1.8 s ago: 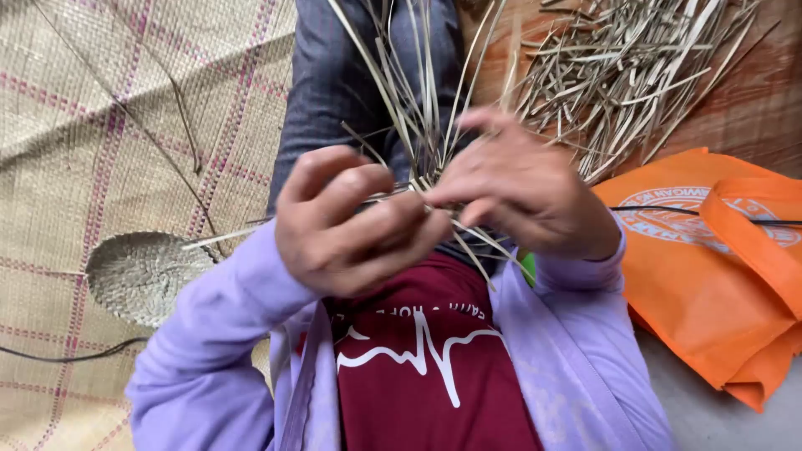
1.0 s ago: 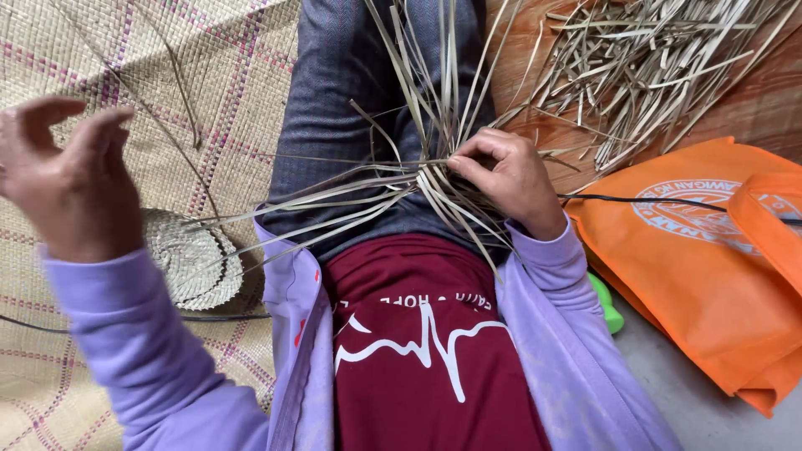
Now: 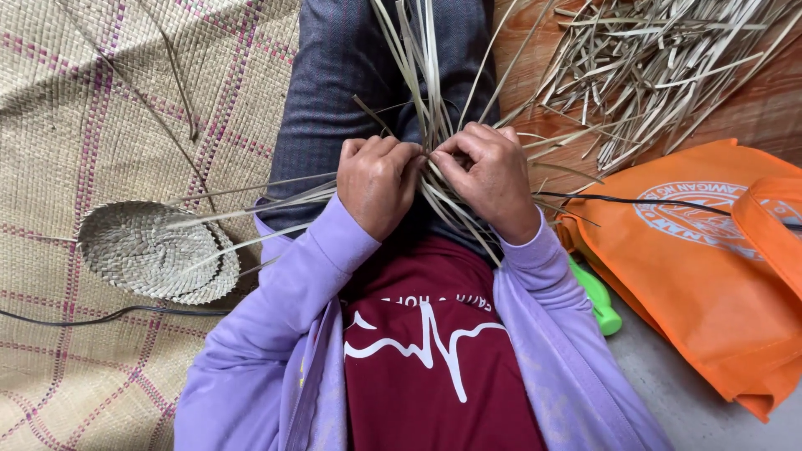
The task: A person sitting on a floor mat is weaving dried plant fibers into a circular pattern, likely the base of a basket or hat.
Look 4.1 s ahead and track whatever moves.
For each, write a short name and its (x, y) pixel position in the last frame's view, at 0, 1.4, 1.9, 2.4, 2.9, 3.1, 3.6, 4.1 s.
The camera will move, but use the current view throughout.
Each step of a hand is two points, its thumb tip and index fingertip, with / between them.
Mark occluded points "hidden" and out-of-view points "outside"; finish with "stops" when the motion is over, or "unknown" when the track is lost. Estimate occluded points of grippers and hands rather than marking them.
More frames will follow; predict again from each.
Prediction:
woven fiber base with radiating strands: (429, 163) (428, 178) (425, 176) (430, 178) (434, 178) (437, 177) stops
left hand: (424, 158)/(421, 157) (418, 172)/(418, 172) (416, 172)/(420, 171) (423, 173)/(427, 172) (428, 179)/(431, 174) (427, 174)/(431, 172) (427, 177)/(432, 170) (425, 184)/(439, 169)
right hand: (436, 155)/(439, 156) (466, 195)/(473, 193) (425, 164)/(423, 154) (432, 186)/(424, 183) (434, 174)/(444, 167) (439, 186)/(435, 182) (442, 188)/(436, 184) (451, 186)/(448, 182)

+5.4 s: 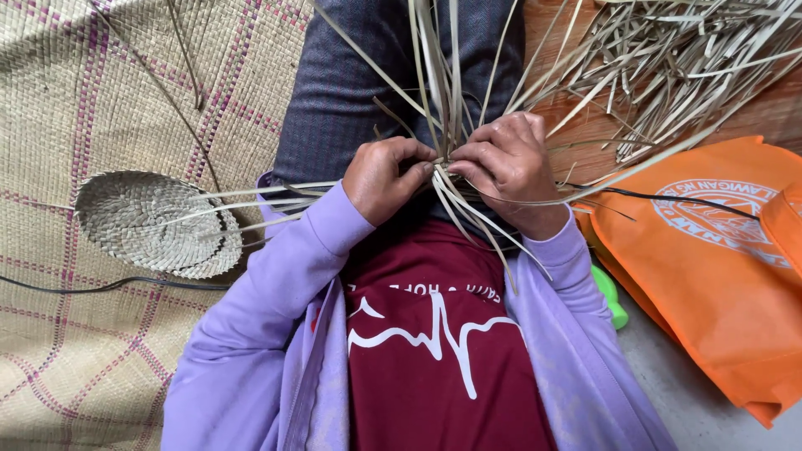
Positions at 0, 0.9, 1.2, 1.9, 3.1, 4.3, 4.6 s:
woven fiber base with radiating strands: (442, 167) (452, 165) (454, 164) (448, 166) (452, 169) (459, 174) (460, 179)
left hand: (426, 169)/(434, 163) (450, 165)/(442, 165) (447, 166)/(448, 155) (438, 162)/(437, 160) (440, 164)/(441, 166) (447, 170)/(447, 169) (447, 172)/(444, 172)
right hand: (445, 160)/(455, 156) (459, 155)/(458, 155) (460, 160)/(465, 163) (452, 175)/(453, 153) (463, 179)/(446, 176) (456, 148)/(457, 149) (459, 158)/(474, 158)

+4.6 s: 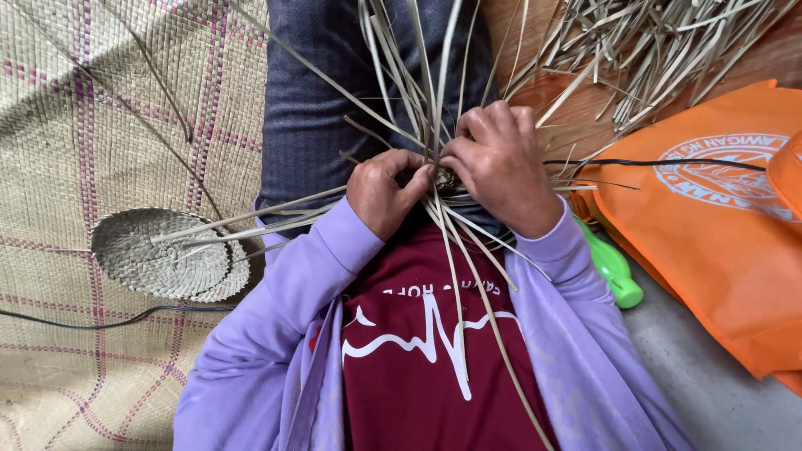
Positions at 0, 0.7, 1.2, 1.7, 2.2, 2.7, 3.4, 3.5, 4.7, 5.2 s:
woven fiber base with radiating strands: (442, 175) (439, 172) (444, 144) (427, 123) (429, 122) (424, 137) (454, 142) stops
single dried fiber strip: (153, 65) (153, 65) (153, 65) (153, 65) (153, 65) (153, 65) (153, 65) (153, 65) (414, 250) (353, 182)
left hand: (428, 171)/(426, 171) (427, 165)/(424, 173) (428, 133)/(422, 149) (409, 112)/(411, 123) (414, 111)/(412, 125) (416, 118)/(410, 148) (380, 105)/(379, 91) (310, 82)/(299, 63) (388, 258)/(387, 289) (184, 241)/(182, 258)
right hand: (440, 154)/(455, 152) (439, 190)/(446, 194) (443, 192)/(448, 197) (550, 176)/(549, 167) (592, 156)/(604, 152) (422, 168)/(421, 169) (543, 189)/(542, 182) (564, 180)/(562, 173) (426, 266)/(420, 236) (515, 110)/(523, 111)

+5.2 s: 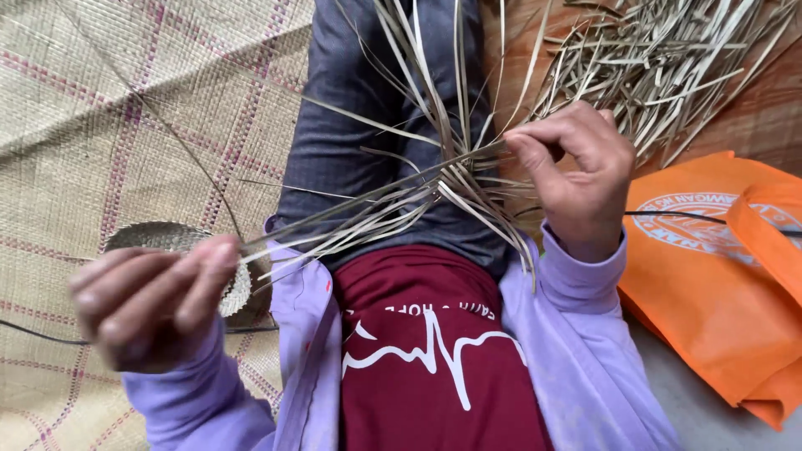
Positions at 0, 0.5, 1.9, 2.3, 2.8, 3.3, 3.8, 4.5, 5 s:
woven fiber base with radiating strands: (456, 173) (444, 177) (423, 185) (431, 188) (427, 181) (433, 187) (432, 192) (450, 177) (443, 167)
left hand: (223, 229)/(220, 240) (396, 189)/(395, 162) (402, 182)/(399, 185) (416, 187)/(412, 186) (421, 185)/(421, 185) (421, 182)/(424, 183) (423, 187)/(424, 186) (441, 174)/(438, 176) (434, 169)/(436, 173)
right hand: (509, 141)/(515, 142) (443, 160)/(449, 157) (759, 39)/(758, 51) (443, 181)/(436, 174) (418, 176)/(420, 167) (430, 193)/(428, 193) (425, 177)/(444, 175) (446, 206)/(443, 204) (441, 187)/(456, 161)

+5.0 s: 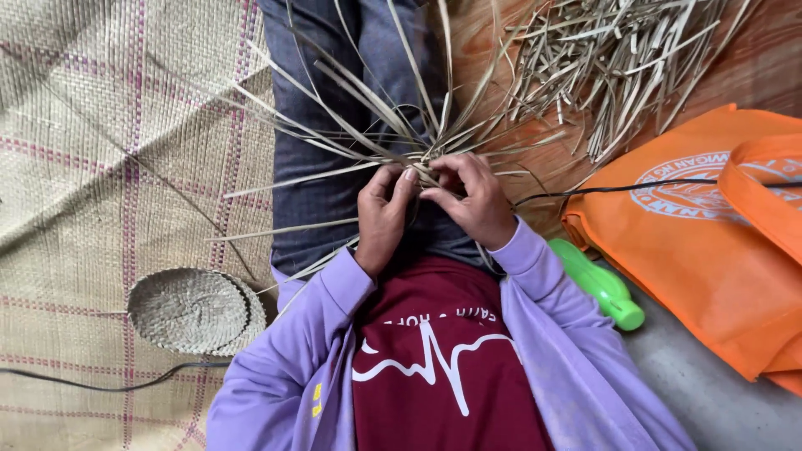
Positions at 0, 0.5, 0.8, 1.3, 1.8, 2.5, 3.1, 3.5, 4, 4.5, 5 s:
woven fiber base with radiating strands: (424, 169) (428, 163) (426, 168) (419, 174) (420, 175) (425, 176) (435, 171) (437, 171) (438, 169) (439, 167) (437, 151)
left hand: (412, 174)/(416, 177) (421, 173)/(422, 177) (419, 176)/(420, 178) (412, 225)/(397, 196) (405, 178)/(395, 182) (424, 191)/(416, 187) (418, 177)/(413, 178) (420, 176)/(415, 176) (423, 177)/(421, 179) (420, 182)/(418, 178) (421, 169)/(418, 171)
right hand: (421, 191)/(432, 163) (425, 160)/(431, 158) (422, 169)/(422, 167) (411, 186)/(413, 168) (413, 199)/(415, 179) (413, 190)/(407, 176) (426, 209)/(424, 206) (433, 211)/(437, 208) (435, 184)/(440, 188) (428, 205)/(433, 198) (434, 189)/(433, 184)

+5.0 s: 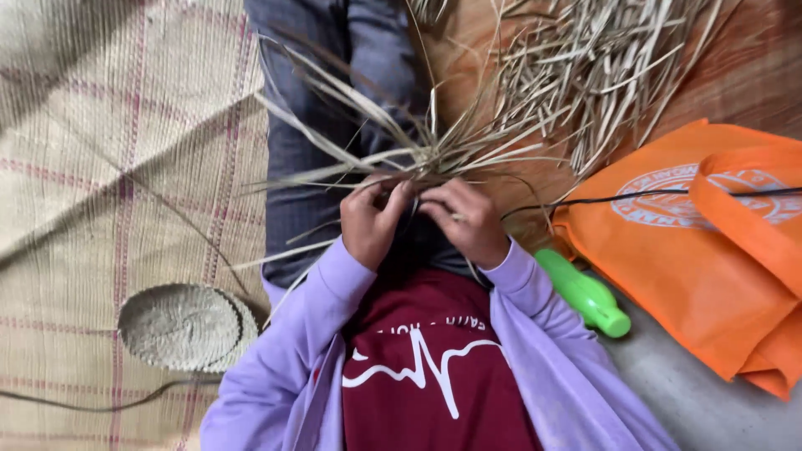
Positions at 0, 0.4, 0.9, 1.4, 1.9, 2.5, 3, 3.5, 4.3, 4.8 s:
woven fiber base with radiating strands: (425, 167) (423, 177) (422, 174) (418, 177) (418, 180) (413, 177) (427, 182) (432, 183) (429, 183) (419, 185)
right hand: (423, 203)/(422, 198) (428, 182)/(432, 182) (423, 193)/(429, 194) (424, 180)/(415, 182) (428, 218)/(427, 212) (400, 175)/(403, 174) (429, 204)/(429, 209) (435, 195)/(451, 194) (440, 178)/(431, 171) (408, 186)/(415, 176)

